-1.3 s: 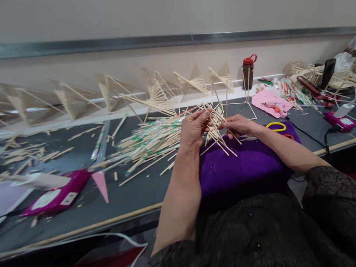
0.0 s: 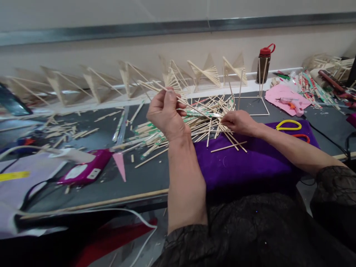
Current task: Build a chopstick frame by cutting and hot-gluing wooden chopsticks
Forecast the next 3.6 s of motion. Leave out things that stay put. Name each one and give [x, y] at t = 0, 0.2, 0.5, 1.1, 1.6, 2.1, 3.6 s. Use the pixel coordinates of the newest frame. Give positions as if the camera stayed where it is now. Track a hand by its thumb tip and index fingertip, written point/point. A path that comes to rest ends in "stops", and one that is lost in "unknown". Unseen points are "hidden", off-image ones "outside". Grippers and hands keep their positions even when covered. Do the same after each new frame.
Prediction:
bunch of wooden chopsticks: [177, 99] [173, 99] [172, 98] [214, 107] [218, 107] [211, 109] [210, 107]
left hand: [170, 90]/[170, 89] [168, 89]/[168, 89] [164, 88]/[166, 89] [211, 95]/[209, 99] [213, 100]/[214, 99] [198, 94]/[197, 99] [206, 92]/[203, 100]
right hand: [223, 124]/[220, 126] [210, 133]/[208, 137] [215, 129]/[213, 130] [236, 96]/[234, 95] [227, 112]/[222, 109] [229, 113]/[222, 110] [226, 123]/[223, 122]

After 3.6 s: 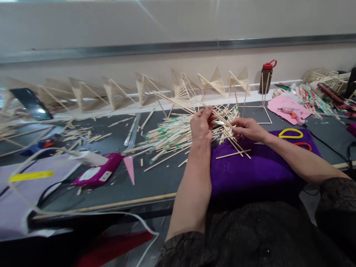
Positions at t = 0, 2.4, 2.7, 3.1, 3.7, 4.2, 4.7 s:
bunch of wooden chopsticks: [217, 116] [224, 115] [231, 120] [231, 118] [222, 123] stops
left hand: [215, 103]/[211, 109] [221, 101]/[221, 108] [234, 111]/[231, 115] [238, 116]/[233, 117] [225, 114]/[222, 114] [230, 116]/[227, 117] [225, 111]/[221, 114]
right hand: [231, 130]/[229, 129] [217, 117]/[222, 118] [236, 125]/[238, 124] [229, 128]/[236, 130] [229, 144]/[221, 138] [229, 145]/[226, 145] [232, 128]/[233, 133]

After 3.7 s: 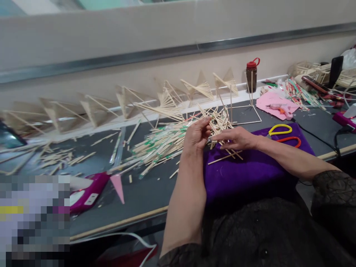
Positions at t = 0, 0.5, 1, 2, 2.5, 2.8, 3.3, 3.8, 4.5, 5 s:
bunch of wooden chopsticks: [210, 127] [214, 126] [211, 125] [211, 126] [210, 124] [206, 117] [215, 120] [216, 120] [214, 122] [218, 125]
scissors with red and yellow handles: [278, 136] [278, 136] [278, 136] [278, 136] [278, 136] [278, 136] [272, 137] [278, 117] [247, 128] [243, 131]
left hand: [212, 117]/[209, 118] [217, 119]/[214, 121] [211, 115]/[208, 119] [206, 106]/[210, 107] [207, 106]/[213, 114] [208, 108]/[212, 114] [217, 115]/[223, 117] [217, 115]/[224, 116] [215, 117]/[220, 118] [223, 121]/[223, 122]
right hand: [220, 148]/[211, 142] [221, 149]/[217, 149] [221, 131]/[222, 137] [218, 143]/[222, 147] [218, 146]/[218, 149] [252, 123]/[252, 128] [279, 141]/[269, 133] [277, 127]/[267, 109] [240, 141]/[237, 123] [236, 145]/[231, 124]

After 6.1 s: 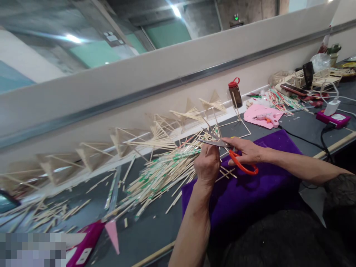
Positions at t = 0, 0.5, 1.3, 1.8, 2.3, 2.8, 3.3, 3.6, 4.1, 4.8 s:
right hand: [228, 165]/[217, 142] [235, 155]/[220, 144] [236, 155]/[224, 146] [235, 158]/[222, 146] [234, 158]/[222, 146] [230, 162]/[219, 143] [236, 156]/[224, 147] [235, 153]/[224, 146] [230, 159]/[223, 143] [234, 157]/[227, 149]

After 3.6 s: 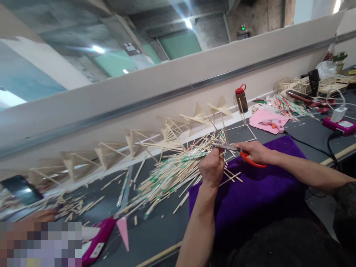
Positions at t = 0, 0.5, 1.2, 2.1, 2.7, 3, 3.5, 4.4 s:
right hand: [241, 157]/[231, 149] [236, 163]/[229, 146] [240, 160]/[233, 152] [241, 158]/[233, 148] [237, 165]/[230, 147] [239, 164]/[230, 149] [244, 159]/[236, 154] [237, 163]/[231, 150]

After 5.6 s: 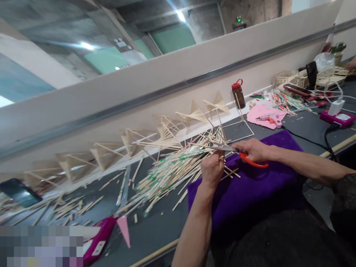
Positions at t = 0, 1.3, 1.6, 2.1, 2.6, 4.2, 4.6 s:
bunch of wooden chopsticks: [219, 154] [219, 153] [215, 153] [212, 154] [212, 148] [213, 166] [205, 155]
scissors with red and yellow handles: [239, 153] [237, 152] [237, 152] [237, 152] [238, 149] [242, 144] [242, 142]
single wooden chopstick: [227, 176] [227, 176] [227, 176] [227, 176] [227, 176] [219, 167] hidden
left hand: [220, 154]/[222, 154] [222, 153]/[223, 153] [219, 151]/[221, 153] [219, 150]/[222, 155] [213, 150]/[214, 148] [217, 168]/[219, 169] [208, 156]/[208, 154]
right hand: [241, 158]/[232, 151] [234, 164]/[226, 148] [234, 162]/[227, 149] [236, 160]/[229, 150] [236, 158]/[233, 151] [238, 150]/[234, 142] [238, 149]/[235, 142]

